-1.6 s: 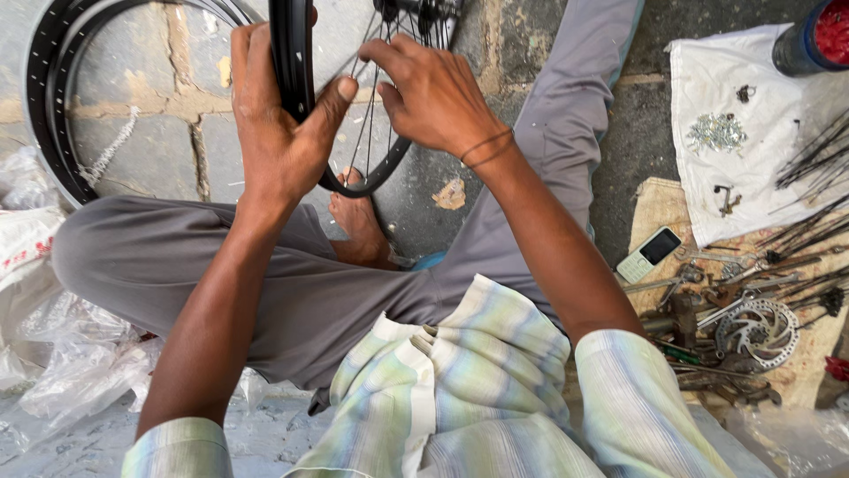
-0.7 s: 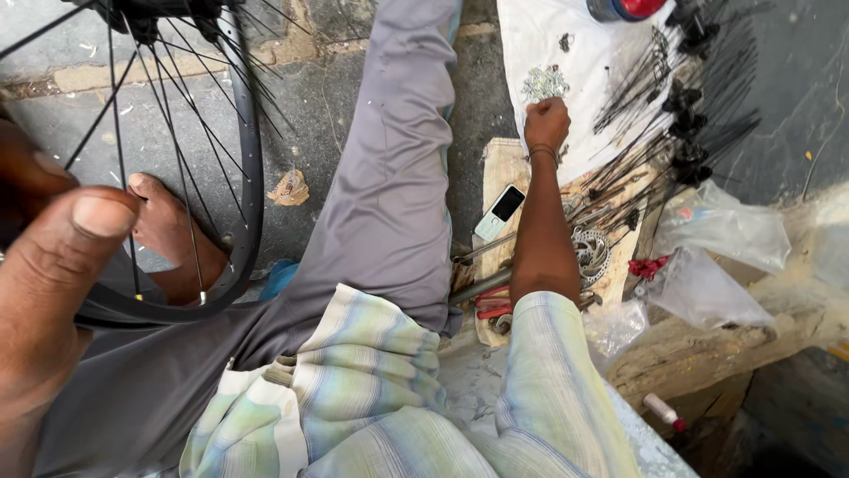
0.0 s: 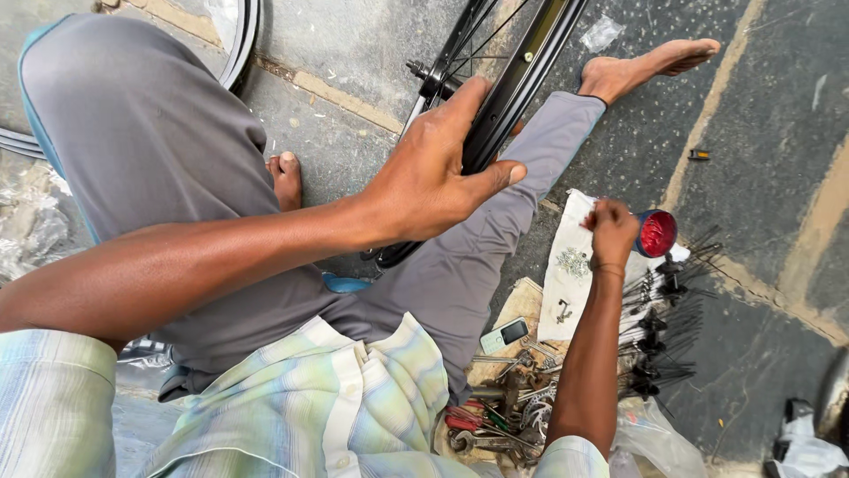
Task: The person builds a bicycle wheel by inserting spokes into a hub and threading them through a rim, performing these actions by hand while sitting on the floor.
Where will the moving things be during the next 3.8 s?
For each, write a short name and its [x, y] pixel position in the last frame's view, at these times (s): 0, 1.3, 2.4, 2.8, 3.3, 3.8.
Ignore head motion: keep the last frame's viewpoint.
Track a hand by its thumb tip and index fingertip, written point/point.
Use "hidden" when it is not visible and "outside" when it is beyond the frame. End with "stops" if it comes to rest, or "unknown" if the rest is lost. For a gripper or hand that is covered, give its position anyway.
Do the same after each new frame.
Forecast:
black spoked bicycle wheel: [475, 86] [439, 72] [514, 101] [508, 92] stops
left hand: [519, 171]/[498, 116] [518, 146]/[493, 91] [429, 97]/[441, 39] [415, 95]/[431, 41] stops
right hand: [599, 201]/[596, 202] [506, 86]/[549, 36] [460, 101]/[413, 96] [425, 116]/[425, 92] [447, 110]/[418, 93] [437, 106]/[404, 100]

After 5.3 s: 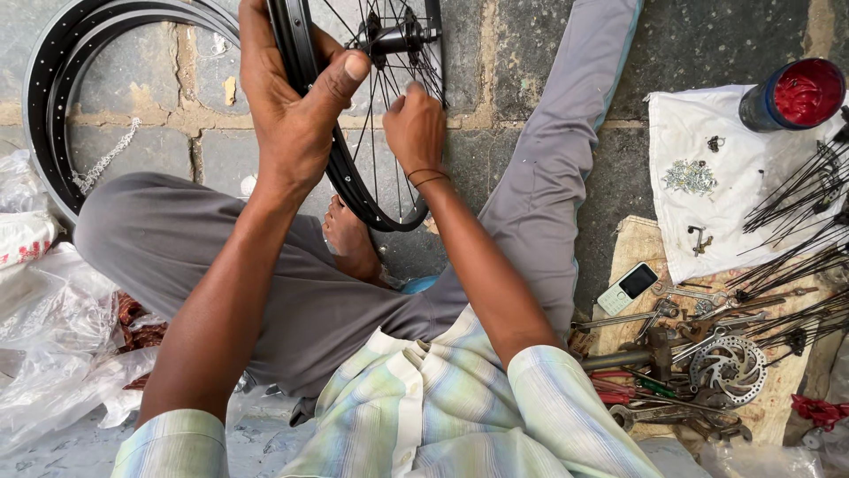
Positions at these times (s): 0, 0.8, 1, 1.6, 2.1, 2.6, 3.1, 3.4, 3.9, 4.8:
black spoked bicycle wheel: [371, 60] [372, 74] [380, 80] [382, 122] [406, 124] [357, 84] [331, 53] [311, 67] [316, 68] [338, 65]
left hand: [361, 59]/[304, 8] [381, 92]/[320, 12] [390, 91]/[347, 56] [413, 116]/[393, 93] [366, 127]/[365, 132] [406, 137]/[346, 71] [408, 92]/[358, 47] [393, 90]/[340, 54] [401, 84]/[342, 51] [323, 40]/outside
right hand: [402, 85]/[404, 84] [421, 115]/[426, 130] [418, 134]/[427, 132] [402, 78]/[393, 72] [694, 172]/[698, 168] [672, 185]/[682, 190] [607, 4]/[602, 0] [297, 35]/outside [298, 58]/[271, 5] [381, 37]/[361, 35]

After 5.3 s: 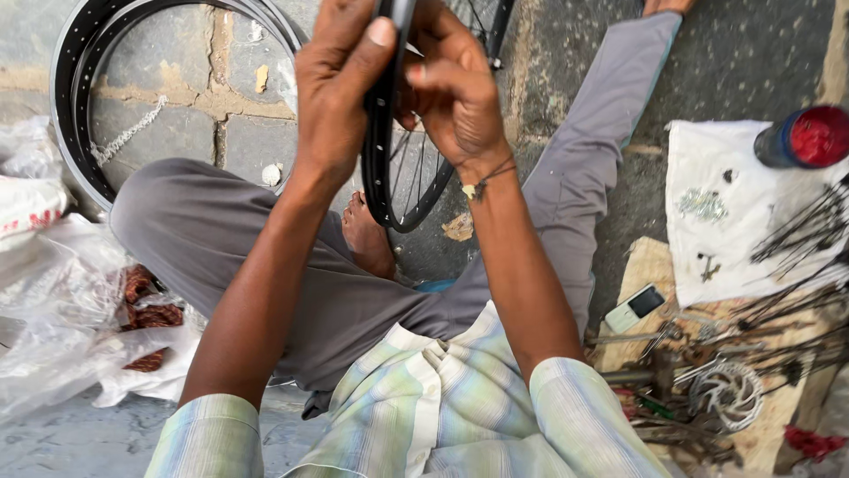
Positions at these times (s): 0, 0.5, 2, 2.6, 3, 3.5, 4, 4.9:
black spoked bicycle wheel: [424, 46] [453, 68] [443, 123] [438, 66] [420, 69] [397, 73] [398, 75] [472, 80]
small silver spoke nipple: hidden hidden hidden hidden [638, 46] [425, 92] hidden hidden
left hand: [385, 33]/[403, 2] [369, 36]/[391, 13] [438, 143]/[417, 117] [470, 118]/[425, 74] [499, 124]/[468, 81] [488, 124]/[446, 84] [489, 119]/[451, 86] [401, 97]/[402, 50]
right hand: [414, 63]/[395, 22] [402, 37]/[378, 55] unknown

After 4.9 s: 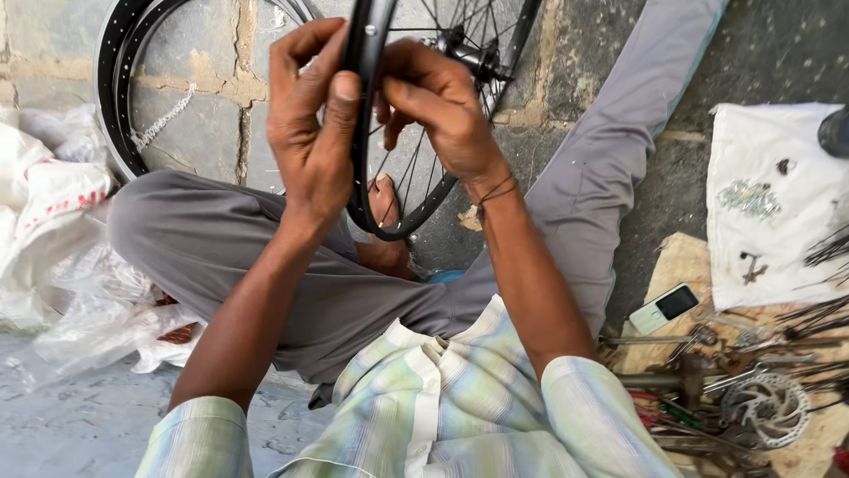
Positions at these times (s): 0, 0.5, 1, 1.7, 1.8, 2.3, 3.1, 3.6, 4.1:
black spoked bicycle wheel: [440, 64] [453, 53] [437, 59] [433, 37] [433, 34] [457, 48] [437, 49] [440, 52] [453, 58]
left hand: [357, 87]/[358, 33] [342, 81]/[345, 27] [342, 66]/[338, 20] [455, 69]/[399, 47] [448, 75]/[394, 50] [468, 115]/[425, 9] [470, 105]/[434, 44] [463, 101]/[429, 34] [480, 117]/[467, 31]
right hand: [389, 74]/[359, 82] [385, 103]/[369, 78] [418, 64]/[410, 45] [471, 74]/[481, 78] [482, 80]/[481, 89] [469, 91]/[472, 68] [472, 67]/[473, 81] [467, 97]/[470, 113] [456, 55]/[454, 35]

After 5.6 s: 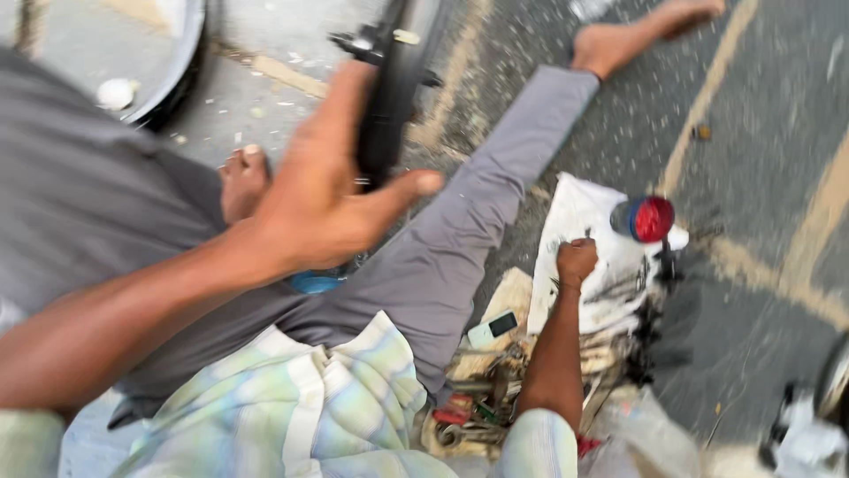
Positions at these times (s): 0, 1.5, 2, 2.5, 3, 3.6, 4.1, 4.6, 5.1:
black spoked bicycle wheel: [385, 86] [333, 63] [350, 50] [439, 79] [454, 73] [454, 78] [420, 46] [427, 66] [388, 99]
left hand: [437, 174]/[395, 87] [408, 142]/[388, 59] [367, 64]/[366, 7] [368, 58]/[381, 2] [378, 30]/outside [395, 32]/outside [440, 89]/[404, 31] [459, 125]/[417, 67] [387, 146]/[371, 138]
right hand: [567, 237]/[574, 239] [364, 113]/[371, 97] [412, 86]/[385, 68] [411, 66]/[371, 73] [405, 50]/[366, 54] [404, 75]/[390, 54] [414, 64]/[414, 47] [529, 148]/[538, 142] [565, 263]/[569, 257]

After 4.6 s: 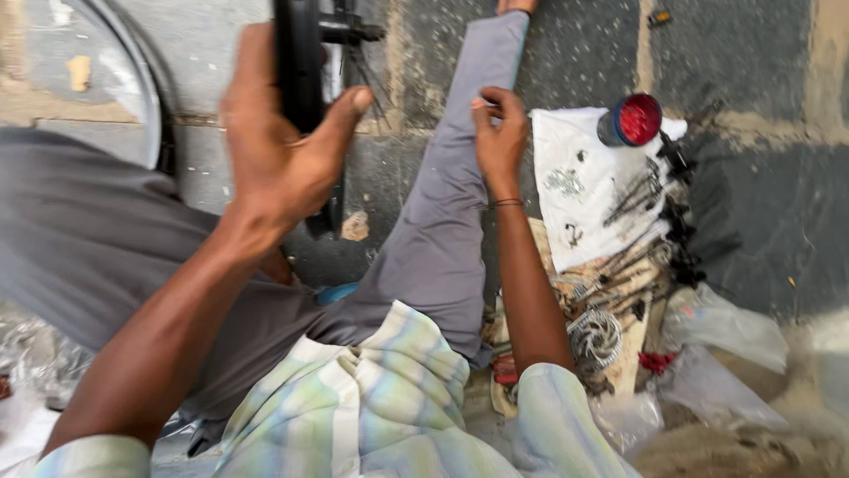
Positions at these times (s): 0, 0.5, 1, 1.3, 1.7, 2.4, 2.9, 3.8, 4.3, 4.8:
black spoked bicycle wheel: [322, 46] [313, 92] [297, 48] [287, 62] [277, 70] [261, 60] [268, 34] [267, 37] [323, 12] [328, 26]
left hand: [370, 88]/[315, 51] [326, 133]/[311, 131] [371, 123]/[317, 67] [377, 117]/[323, 85] [367, 107]/[314, 72] [321, 113]/[315, 79] [239, 55]/outside [241, 61]/outside [284, 73]/[259, 33] [350, 44]/[296, 14]
right hand: [481, 106]/[488, 98] [565, 208]/[567, 201] [579, 207]/[583, 210] [556, 48]/[551, 49] [308, 76]/[288, 30] [314, 85]/[310, 49] [313, 72]/[278, 17] [307, 73]/[277, 24] [341, 78]/[327, 16] [358, 112]/[363, 121]

